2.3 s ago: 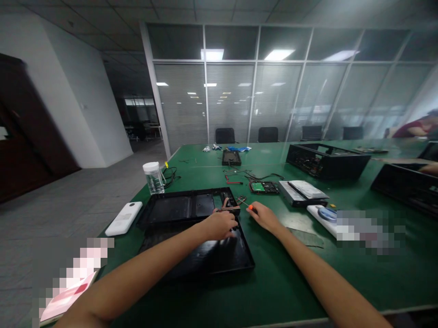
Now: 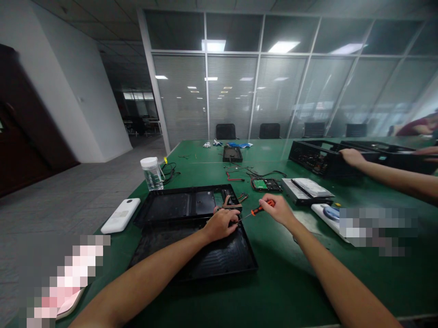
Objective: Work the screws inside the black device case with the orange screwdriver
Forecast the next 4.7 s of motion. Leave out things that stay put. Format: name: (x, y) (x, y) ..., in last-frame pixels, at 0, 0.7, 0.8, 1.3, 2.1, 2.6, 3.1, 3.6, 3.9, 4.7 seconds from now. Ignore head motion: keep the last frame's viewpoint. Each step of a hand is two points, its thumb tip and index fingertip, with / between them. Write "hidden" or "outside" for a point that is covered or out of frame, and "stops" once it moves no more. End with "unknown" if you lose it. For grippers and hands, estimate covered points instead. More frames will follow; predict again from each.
orange-handled screwdriver: (254, 212) (245, 209) (243, 205) (243, 207) (243, 208) (243, 209) (243, 208) (244, 208) (243, 207) (287, 189)
left hand: (236, 226)/(241, 215) (236, 226)/(241, 215) (236, 226)/(240, 215) (237, 226)/(241, 216) (237, 226)/(241, 217) (237, 226)/(241, 217) (237, 226)/(240, 219) (236, 226)/(238, 222) (236, 227)/(238, 222) (239, 237)/(239, 233)
right hand: (261, 202)/(263, 208) (250, 200)/(249, 198) (243, 199)/(243, 198) (240, 194)/(248, 195) (240, 196)/(246, 197) (242, 196)/(246, 198) (243, 196)/(247, 198) (242, 197)/(249, 199) (241, 197)/(248, 200) (300, 194)/(298, 200)

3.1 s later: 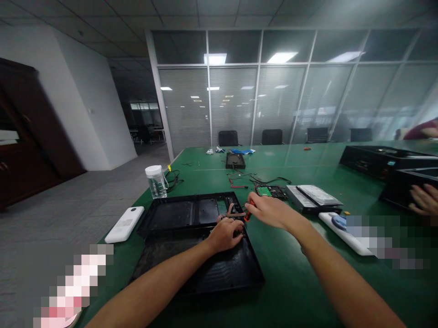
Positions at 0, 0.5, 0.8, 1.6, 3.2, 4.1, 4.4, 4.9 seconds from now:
orange-handled screwdriver: (247, 218) (248, 218) (247, 217) (292, 197) hidden (250, 227) (255, 219) (255, 220)
black case panel with ribbon cables: (191, 213) (191, 213) (191, 213) (191, 213) (192, 253) (187, 260) stops
black case panel with gold connector board: (198, 262) (198, 262) (198, 262) (198, 262) (205, 205) (204, 209) stops
left hand: (241, 237)/(244, 229) (241, 237)/(243, 232) (241, 237)/(242, 232) (244, 248)/(244, 244) (206, 298)/(210, 295) (210, 235)/(207, 224) (201, 229)/(204, 224) (212, 232)/(213, 234)
right hand: (247, 205)/(251, 207) (246, 206)/(253, 208) (245, 206)/(253, 209) (306, 203)/(304, 209) (250, 226)/(247, 213) (255, 231)/(252, 231) (259, 225)/(259, 227) (253, 224)/(256, 231)

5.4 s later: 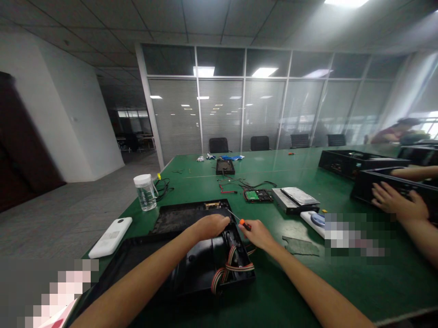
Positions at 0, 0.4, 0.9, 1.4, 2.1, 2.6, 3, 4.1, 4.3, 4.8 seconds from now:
orange-handled screwdriver: (242, 222) (246, 219) (249, 215) (251, 206) (242, 224) (231, 218) (231, 217) (229, 218) (231, 219) (262, 198)
right hand: (240, 227)/(244, 235) (243, 223)/(247, 231) (246, 219)/(250, 225) (263, 206)/(259, 207) (250, 217)/(250, 221) (229, 199)/(241, 206) (230, 202)/(235, 205) (231, 203)/(238, 207) (233, 205)/(243, 212) (271, 203)/(271, 212)

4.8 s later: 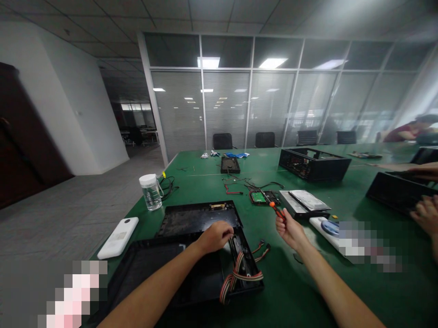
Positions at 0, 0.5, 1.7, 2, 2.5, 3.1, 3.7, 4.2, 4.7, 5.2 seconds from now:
orange-handled screwdriver: (272, 205) (265, 223) (252, 232) (249, 234) (260, 222) (258, 224) (260, 223) (258, 223) (259, 215) (260, 227)
black case panel with ribbon cables: (183, 271) (183, 271) (187, 228) (188, 219) stops
black case panel with gold connector board: (201, 219) (201, 219) (193, 242) (191, 270) (192, 266) stops
left hand: (231, 236)/(233, 237) (208, 259)/(206, 256) (197, 276)/(198, 273) (191, 315)/(194, 310) (227, 257)/(226, 249) (230, 243)/(229, 243) (233, 254)/(233, 257) (237, 240)/(234, 244) (237, 241)/(238, 245) (236, 241)/(239, 235)
right hand: (281, 210)/(281, 219) (257, 231)/(259, 239) unknown

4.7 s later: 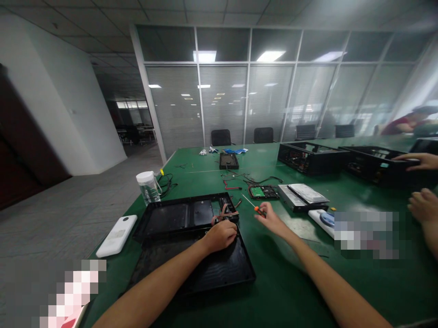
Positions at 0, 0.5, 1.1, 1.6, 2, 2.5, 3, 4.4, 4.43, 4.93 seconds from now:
orange-handled screwdriver: (257, 209) (259, 220) (255, 223) (250, 222) (237, 217) (237, 218) (239, 220) (270, 318) (274, 321) (252, 263)
black case panel with gold connector board: (192, 261) (192, 261) (192, 261) (192, 261) (192, 261) (192, 261) (192, 261) (193, 270) (197, 275) (197, 256)
left hand: (236, 235)/(237, 239) (235, 235)/(238, 229) (235, 235)/(239, 228) (234, 235)/(239, 228) (235, 236)/(237, 231) (235, 235)/(236, 232) (235, 236)/(237, 232) (206, 230)/(203, 225) (203, 232)/(201, 227) (199, 238)/(201, 233)
right hand: (257, 216)/(257, 210) (266, 206)/(268, 212) (270, 209)/(266, 215) (259, 209)/(259, 218) (235, 210)/(237, 207) (231, 207)/(242, 207) (237, 212)/(247, 212) (270, 303)/(255, 293) (274, 306)/(259, 296) (256, 264)/(247, 259)

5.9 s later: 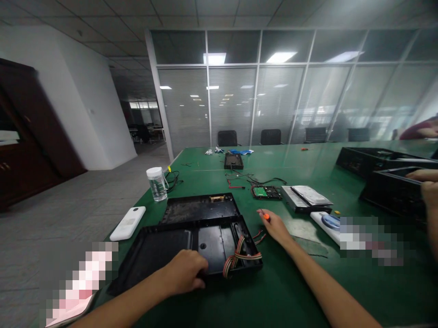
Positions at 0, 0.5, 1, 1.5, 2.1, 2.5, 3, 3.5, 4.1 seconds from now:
orange-handled screwdriver: (266, 216) (263, 218) (255, 222) (252, 222) (265, 213) (257, 202) (256, 219) stops
left hand: (203, 289)/(202, 277) (201, 225)/(211, 221) (209, 223)/(211, 224) (232, 222)/(234, 223) (235, 225)/(236, 227) stops
right hand: (262, 216)/(258, 212) (264, 221)/(262, 220) (254, 222)/(250, 219) (246, 222)/(251, 231) (258, 213)/(257, 221) (267, 210)/(264, 204) (268, 212)/(266, 217) (263, 214)/(262, 219) (263, 214)/(261, 218)

